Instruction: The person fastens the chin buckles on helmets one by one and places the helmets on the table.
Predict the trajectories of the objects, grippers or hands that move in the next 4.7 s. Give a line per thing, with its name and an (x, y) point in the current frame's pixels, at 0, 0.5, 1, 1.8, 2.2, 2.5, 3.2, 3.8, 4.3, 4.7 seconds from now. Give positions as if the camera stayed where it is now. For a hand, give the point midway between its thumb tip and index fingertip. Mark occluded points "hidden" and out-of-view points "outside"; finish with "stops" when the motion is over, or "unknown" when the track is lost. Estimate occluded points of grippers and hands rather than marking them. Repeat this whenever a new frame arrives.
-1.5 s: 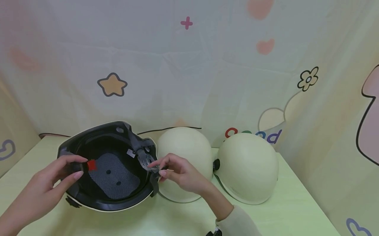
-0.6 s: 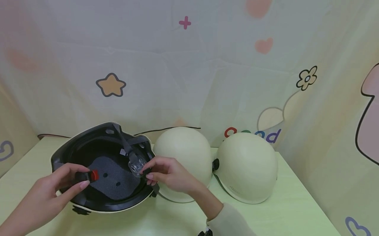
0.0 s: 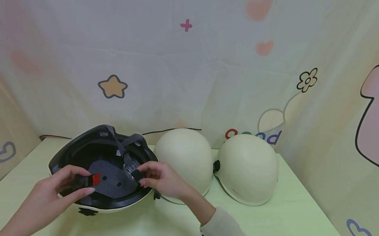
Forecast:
left hand: (101, 178) (92, 172) (78, 163) (101, 172) (109, 172) (112, 173) (112, 175) (113, 177) stops
right hand: (145, 175) (147, 176) (150, 175) (148, 170) (143, 168) (140, 168) (132, 173) stops

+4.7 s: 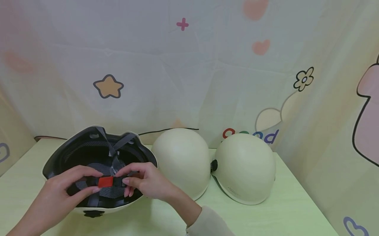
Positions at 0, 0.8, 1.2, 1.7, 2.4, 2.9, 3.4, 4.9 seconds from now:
left hand: (109, 180) (107, 180) (107, 179) (107, 174) (109, 175) (109, 176) (110, 179) (62, 180)
right hand: (126, 176) (126, 179) (127, 173) (127, 172) (128, 176) (125, 177) (129, 176) (146, 176)

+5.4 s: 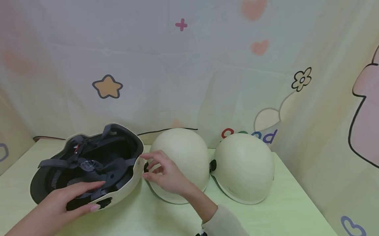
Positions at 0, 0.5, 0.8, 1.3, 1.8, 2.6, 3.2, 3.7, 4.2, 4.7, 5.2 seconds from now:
cream helmet with black lining and chin strap: (89, 169) (90, 168) (90, 168) (89, 167) (93, 167) (107, 164) (103, 166) (101, 167) (98, 168) (101, 169) (101, 168)
left hand: (110, 189) (107, 193) (104, 193) (101, 190) (94, 178) (82, 166) (66, 161) unknown
right hand: (146, 163) (145, 165) (147, 166) (150, 166) (151, 168) (152, 167) (153, 166) (152, 167) (148, 170) (147, 171) (146, 174)

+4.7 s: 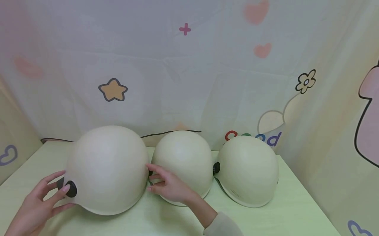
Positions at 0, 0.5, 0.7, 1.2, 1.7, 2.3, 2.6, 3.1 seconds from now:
left hand: (79, 174) (82, 177) (83, 175) (84, 171) (86, 169) (89, 170) (91, 171) (92, 172)

